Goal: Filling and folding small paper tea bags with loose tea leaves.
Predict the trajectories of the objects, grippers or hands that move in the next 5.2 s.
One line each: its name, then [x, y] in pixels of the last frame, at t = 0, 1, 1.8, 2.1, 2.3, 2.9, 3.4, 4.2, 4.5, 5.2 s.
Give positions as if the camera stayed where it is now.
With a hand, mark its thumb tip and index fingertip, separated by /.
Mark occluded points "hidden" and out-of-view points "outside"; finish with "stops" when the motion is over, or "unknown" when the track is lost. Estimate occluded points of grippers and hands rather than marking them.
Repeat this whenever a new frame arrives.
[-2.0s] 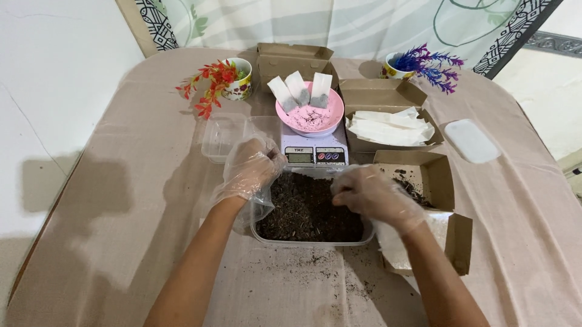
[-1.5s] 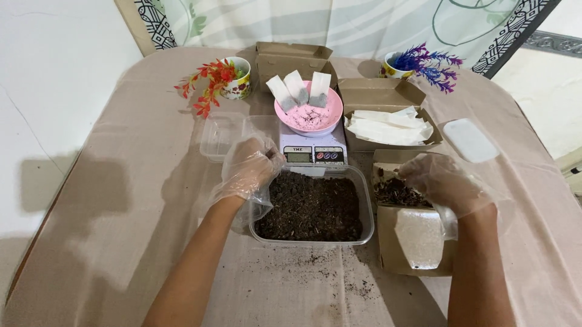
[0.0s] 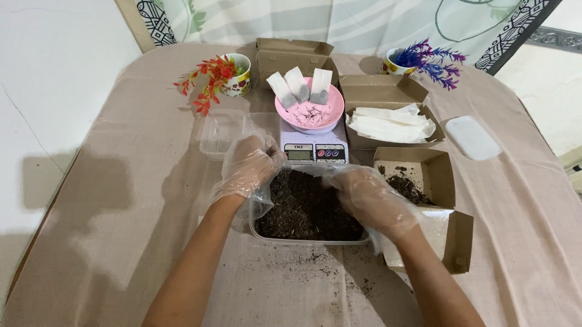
right hand: [338, 191]/[328, 188] [339, 190]/[339, 187] [345, 186]/[331, 191] [349, 178]/[351, 179] [342, 183]/[335, 182] [331, 193]/[320, 190] [348, 185]/[358, 179] [351, 219]/[323, 192] [347, 196]/[334, 186] [351, 209]/[347, 210]

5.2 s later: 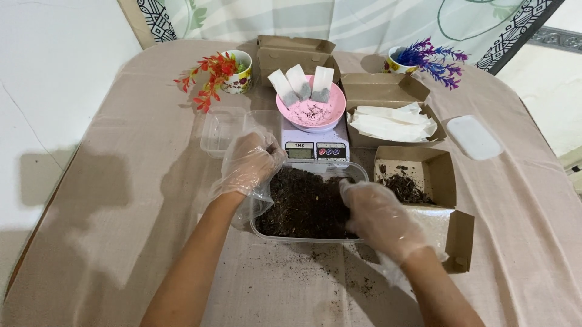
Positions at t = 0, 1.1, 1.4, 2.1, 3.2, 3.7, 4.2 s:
right hand: [351, 207]/[348, 208] [338, 225]/[348, 226] [329, 228]/[336, 224] [308, 209]/[298, 196] [341, 180]/[337, 170] [326, 190]/[325, 183] [317, 179]/[315, 177]

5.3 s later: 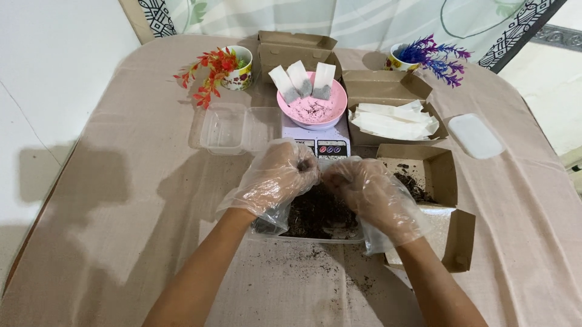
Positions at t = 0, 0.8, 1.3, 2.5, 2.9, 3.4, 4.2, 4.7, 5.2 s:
left hand: [325, 172]/[310, 173] [327, 169]/[315, 171] [281, 150]/[279, 141] [288, 163]/[284, 168] [288, 165]/[283, 168] [288, 160]/[282, 159] [291, 167]/[283, 168] [289, 160]/[281, 169] [288, 164]/[285, 169]
right hand: [334, 179]/[330, 180] [322, 176]/[319, 170] [395, 161]/[389, 164] [366, 163]/[366, 164] [378, 177]/[372, 175] [352, 203]/[350, 201] [344, 181]/[343, 179] [376, 166]/[375, 166] [367, 168]/[355, 160]

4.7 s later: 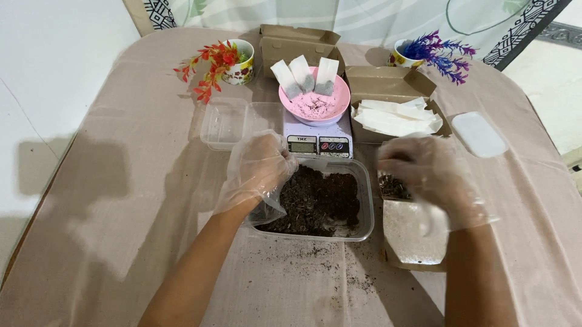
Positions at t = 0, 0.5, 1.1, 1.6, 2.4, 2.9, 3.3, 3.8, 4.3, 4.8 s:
left hand: [291, 157]/[283, 166] [290, 161]/[286, 166] [293, 159]/[286, 166] [290, 159]/[285, 164] [289, 163]/[284, 165] [292, 161]/[284, 165] [309, 165]/[302, 168] [334, 173]/[304, 176] [313, 169]/[300, 175] [314, 162]/[301, 169]
right hand: [380, 163]/[379, 164] [371, 166]/[358, 157] [332, 175]/[323, 177] [340, 185]/[336, 182] [331, 190]/[332, 192] [329, 195]/[322, 191] [324, 178]/[324, 179] [319, 172]/[318, 171] [336, 177]/[330, 184] [328, 184]/[321, 181]

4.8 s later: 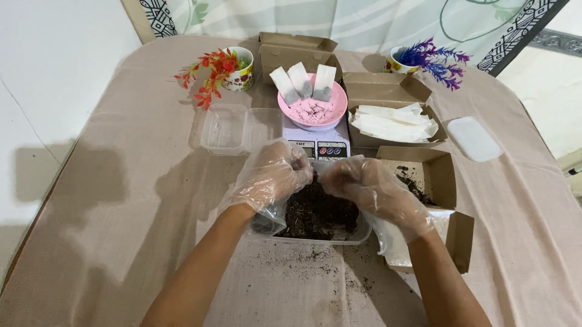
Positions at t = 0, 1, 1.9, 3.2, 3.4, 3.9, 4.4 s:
left hand: [312, 166]/[299, 173] [324, 162]/[318, 168] [384, 248]/[383, 247] [343, 192]/[335, 195] [317, 169]/[312, 165] [313, 169]/[309, 165] [308, 169]/[306, 160]
right hand: [326, 187]/[319, 185] [420, 153]/[403, 154] [386, 138]/[341, 114] [334, 183]/[333, 165] [323, 199]/[321, 201] [409, 123]/[400, 113] [399, 123]/[399, 122]

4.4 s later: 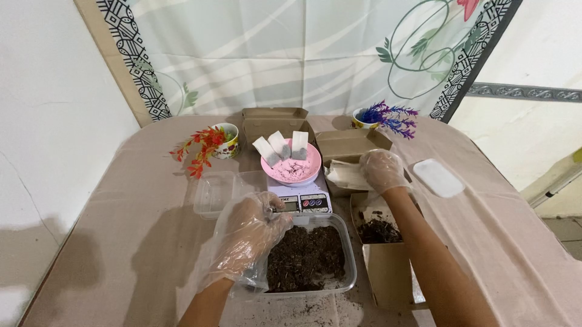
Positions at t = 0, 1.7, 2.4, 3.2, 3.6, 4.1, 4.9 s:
empty white paper tea bag: hidden [291, 202] [305, 206] [312, 203] [308, 205] [306, 210] [307, 234]
left hand: [287, 220]/[285, 213] [273, 192]/[278, 193] [244, 200]/[274, 188] [262, 196]/[288, 188] [273, 192]/[287, 187] [295, 196]/[299, 196] [315, 213]/[313, 213]
right hand: [368, 170]/[368, 169] [316, 232]/[320, 211] [305, 201]/[308, 200] [313, 193]/[313, 196] [310, 200]/[317, 192] [300, 231]/[306, 234] [308, 217]/[310, 210]

